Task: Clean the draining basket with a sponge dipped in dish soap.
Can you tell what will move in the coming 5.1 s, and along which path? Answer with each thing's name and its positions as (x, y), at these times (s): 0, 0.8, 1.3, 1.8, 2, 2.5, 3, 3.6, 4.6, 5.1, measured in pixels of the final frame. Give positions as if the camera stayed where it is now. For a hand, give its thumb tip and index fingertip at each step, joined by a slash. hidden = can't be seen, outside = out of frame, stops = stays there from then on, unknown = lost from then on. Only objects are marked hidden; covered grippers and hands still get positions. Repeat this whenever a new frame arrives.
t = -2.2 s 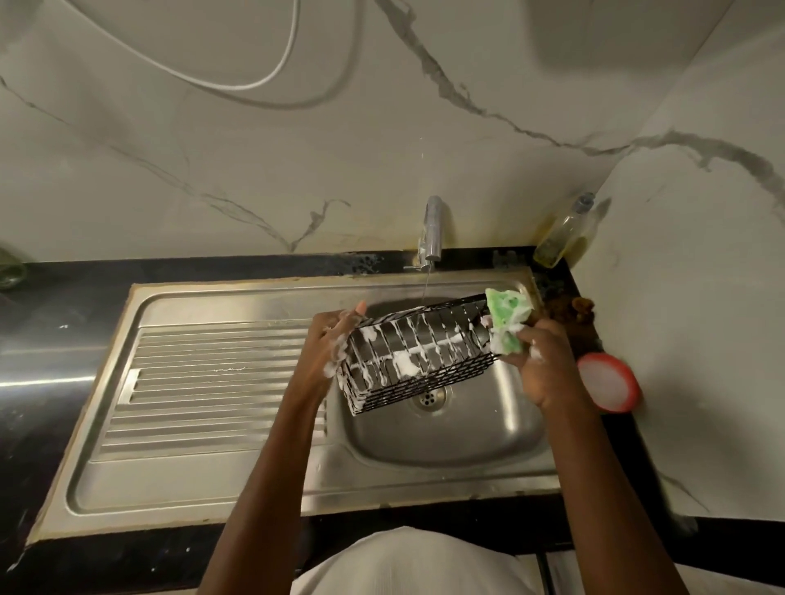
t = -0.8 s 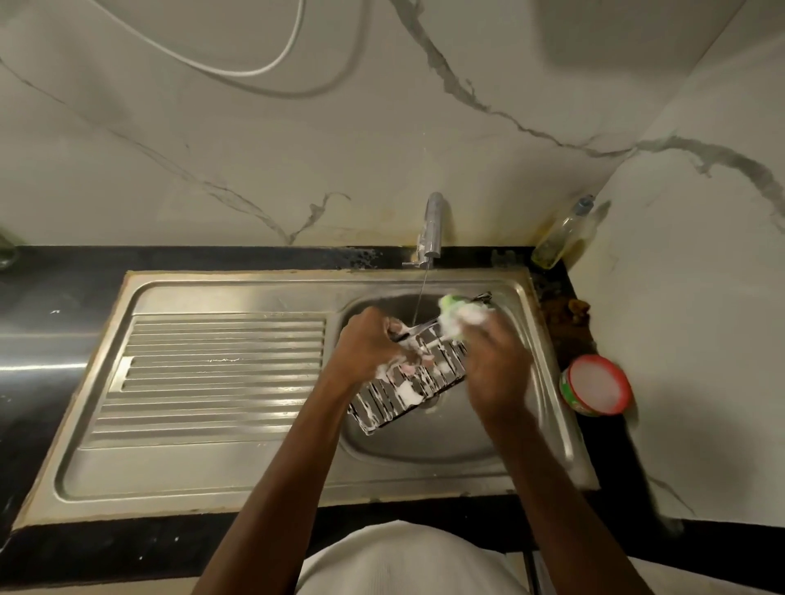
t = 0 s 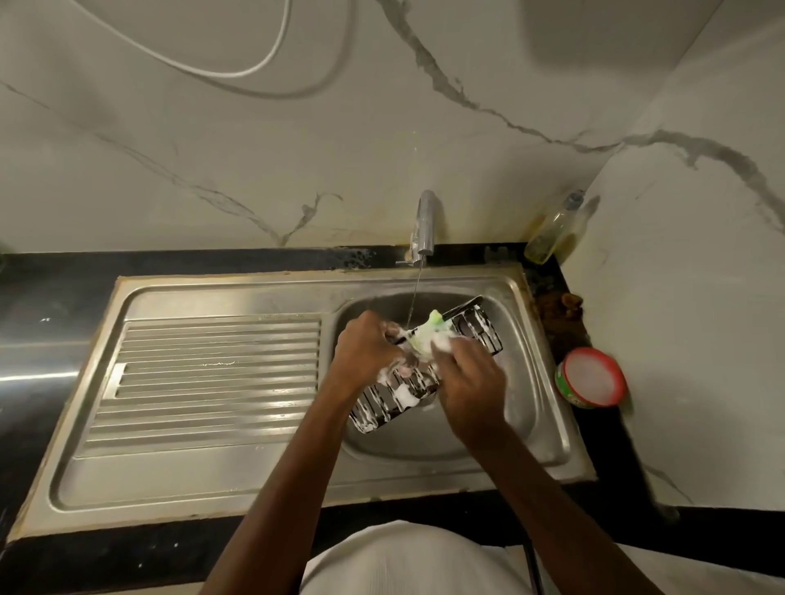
black wire draining basket: (420, 366) (418, 363) (416, 351) (411, 355) (409, 359) (409, 368) (405, 364) (424, 365) (413, 356) (406, 357)
green soapy sponge: (430, 335) (476, 333) (400, 362) (424, 337) (460, 305) (467, 303) (498, 304) (466, 305) (443, 309) (436, 311)
left hand: (414, 364)/(403, 341) (405, 333)/(408, 340) (398, 314)/(398, 333) (399, 313)/(395, 331) (397, 314)/(394, 329) (394, 324)/(392, 342) (379, 325)/(369, 350) (427, 323)/(415, 355) (370, 294)/(387, 299) (373, 295)/(380, 330)
right hand: (451, 336)/(445, 343) (500, 347)/(491, 330) (429, 360)/(417, 353) (451, 353)/(434, 331) (478, 326)/(474, 299) (476, 338)/(467, 307) (491, 328)/(484, 310) (472, 323)/(463, 297) (473, 326)/(460, 303) (456, 334)/(442, 313)

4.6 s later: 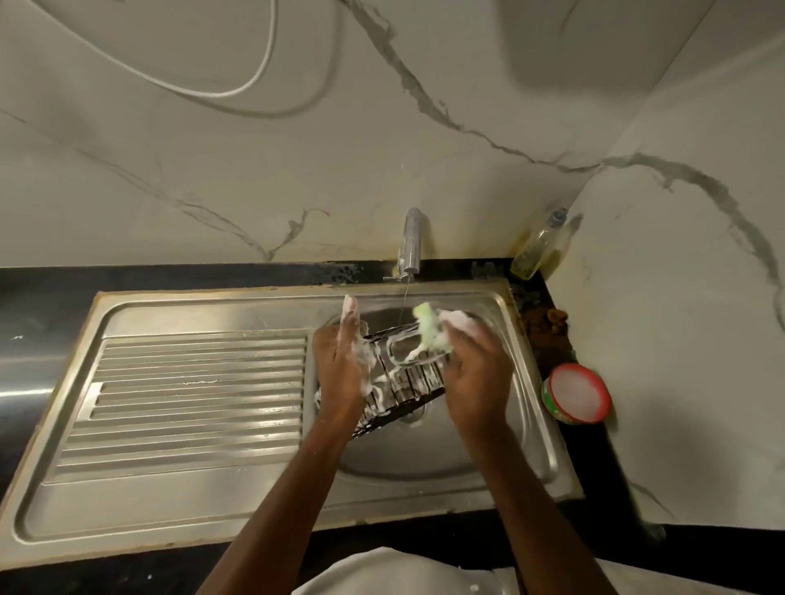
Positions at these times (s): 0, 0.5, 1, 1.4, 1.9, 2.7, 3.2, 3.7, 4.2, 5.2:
black wire draining basket: (399, 378) (391, 379) (395, 375) (394, 365) (386, 369) (380, 356) (406, 376) (418, 366) (416, 364) (416, 358)
green soapy sponge: (429, 329) (422, 331) (435, 351) (387, 357) (380, 354) (447, 315) (436, 315) (408, 337) (442, 317) (461, 311)
left hand: (356, 315)/(372, 320) (358, 315)/(365, 352) (352, 300)/(358, 343) (340, 299)/(347, 332) (324, 302)/(330, 325) (307, 308)/(330, 313) (375, 306)/(384, 347) (364, 313)/(378, 346) (367, 315)/(384, 336) (361, 313)/(378, 341)
right hand: (459, 346)/(446, 323) (442, 355)/(428, 333) (462, 365)/(442, 349) (412, 373)/(401, 358) (429, 362)/(405, 354) (450, 334)/(446, 306) (442, 328)/(434, 301) (454, 343)/(440, 315) (468, 339)/(459, 311) (487, 328)/(477, 307)

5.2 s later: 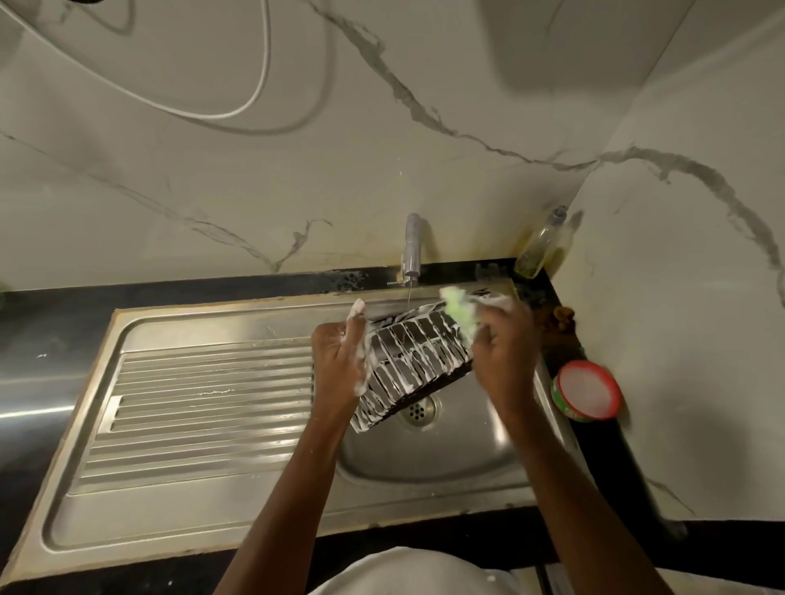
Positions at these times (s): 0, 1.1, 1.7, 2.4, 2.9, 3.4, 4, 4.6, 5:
black wire draining basket: (417, 358) (412, 381) (417, 384) (423, 368) (427, 358) (415, 369) (413, 370) (414, 367) (408, 366)
green soapy sponge: (461, 312) (448, 329) (450, 338) (417, 319) (355, 362) (423, 326) (421, 321) (405, 358) (431, 338)
left hand: (362, 317)/(378, 343) (345, 316)/(337, 328) (365, 371)/(362, 369) (348, 377)/(359, 358) (358, 369)/(373, 371) (350, 378)/(362, 375) (350, 380)/(363, 372) (350, 373)/(361, 374) (345, 376)/(353, 372)
right hand: (487, 328)/(477, 307) (459, 337)/(453, 313) (454, 347)/(452, 325) (435, 327)/(436, 309) (387, 367)/(375, 352) (441, 341)/(428, 326) (441, 336)/(434, 316) (430, 367)/(418, 354) (449, 344)/(441, 331)

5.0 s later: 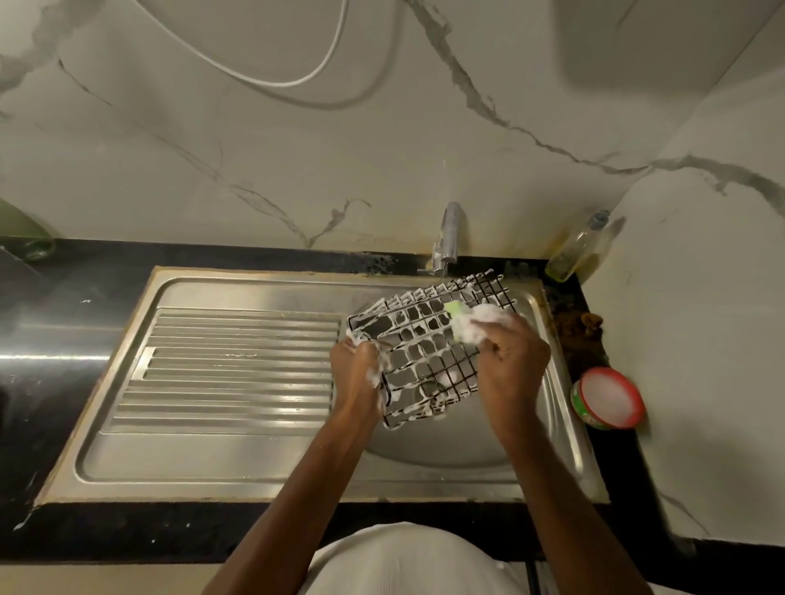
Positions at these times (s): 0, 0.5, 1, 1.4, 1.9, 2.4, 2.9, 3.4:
black wire draining basket: (437, 347) (436, 336) (431, 344) (433, 346) (433, 336) (427, 339) stops
green soapy sponge: (465, 321) (399, 342) (454, 315) (467, 325) (402, 365) (469, 329) (407, 356) (459, 334)
left hand: (374, 350)/(383, 346) (376, 343)/(382, 343) (370, 350)/(380, 344) (370, 354)/(379, 345) (362, 350)/(375, 344) (363, 350)/(375, 341) (362, 333)/(372, 326) (355, 340)/(371, 340)
right hand: (483, 329)/(476, 316) (425, 355)/(415, 346) (471, 325)/(463, 309) (484, 343)/(470, 325) (447, 378)/(425, 367) (488, 350)/(473, 329) (441, 379)/(415, 370) (486, 352)/(468, 336)

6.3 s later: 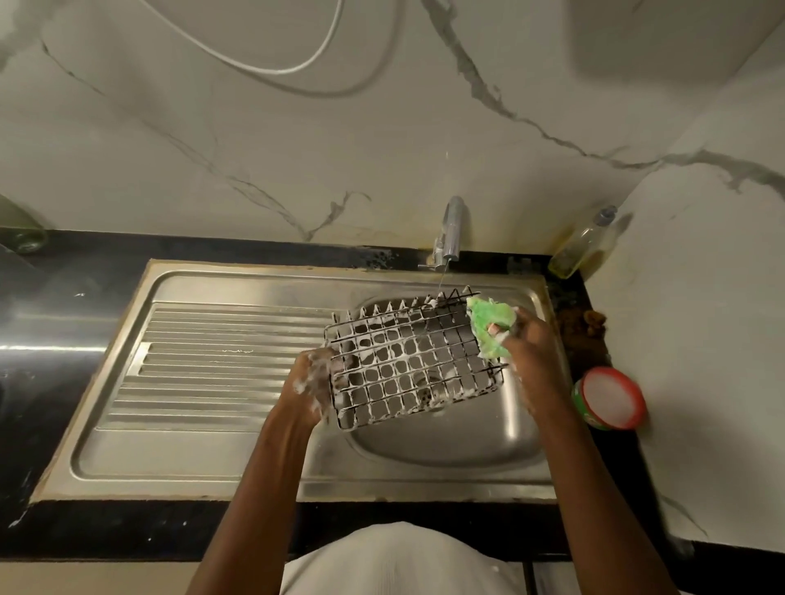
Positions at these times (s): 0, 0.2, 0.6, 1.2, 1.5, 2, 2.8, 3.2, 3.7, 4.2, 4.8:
black wire draining basket: (415, 359) (428, 355) (429, 355) (423, 353) (425, 358) (424, 354) (440, 368) (436, 369) (430, 366) (420, 357) (425, 356)
green soapy sponge: (491, 326) (505, 320) (509, 334) (491, 327) (466, 299) (446, 319) (465, 313) (449, 333) (447, 363) (494, 345) (412, 386)
left hand: (334, 355)/(344, 355) (347, 352)/(362, 343) (382, 341)/(377, 343) (384, 340)/(353, 344) (396, 338)/(353, 337) (393, 340)/(342, 340) (416, 349)/(362, 341) (406, 355)/(353, 346) (400, 353)/(356, 348) (394, 341)/(350, 345) (393, 343)/(352, 347)
right hand: (492, 327)/(492, 311) (503, 329)/(502, 310) (506, 341)/(510, 319) (495, 331)/(495, 321) (489, 319)/(485, 305) (453, 334)/(444, 328) (469, 334)/(465, 321) (460, 341)/(452, 339) (473, 355)/(457, 360) (514, 350)/(501, 342) (452, 373)/(440, 373)

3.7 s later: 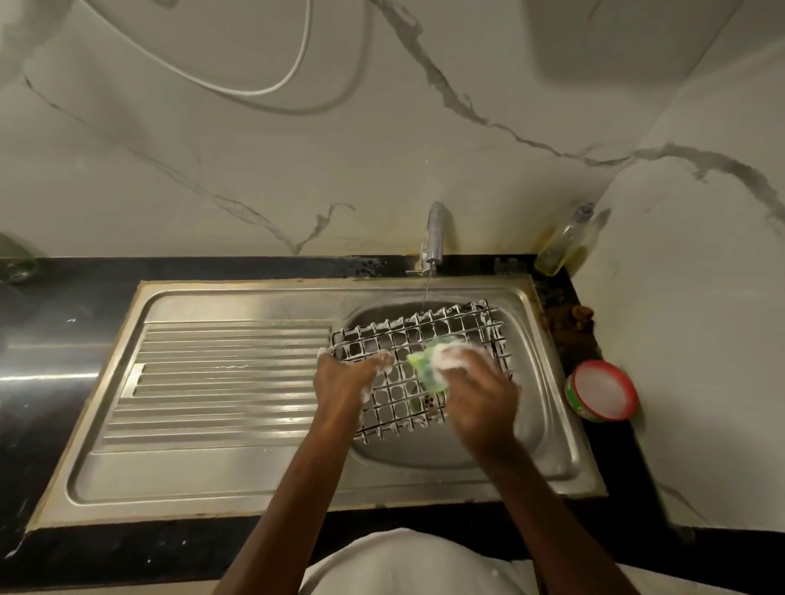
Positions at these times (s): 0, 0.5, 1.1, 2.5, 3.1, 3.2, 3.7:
black wire draining basket: (420, 369) (410, 362) (414, 360) (418, 354) (410, 352) stops
green soapy sponge: (434, 364) (479, 344) (401, 389) (451, 316) (441, 353) (482, 344) (491, 329)
left hand: (389, 358)/(347, 357) (382, 347)/(340, 354) (381, 349)/(342, 356) (383, 345)/(344, 351) (385, 340)/(341, 348) (384, 342)/(339, 351) (376, 342)/(340, 355)
right hand: (458, 355)/(444, 361) (499, 347)/(486, 341) (439, 374)/(428, 375) (447, 352)/(460, 320) (479, 368)/(466, 348) (508, 361)/(499, 336) (488, 360)/(481, 344)

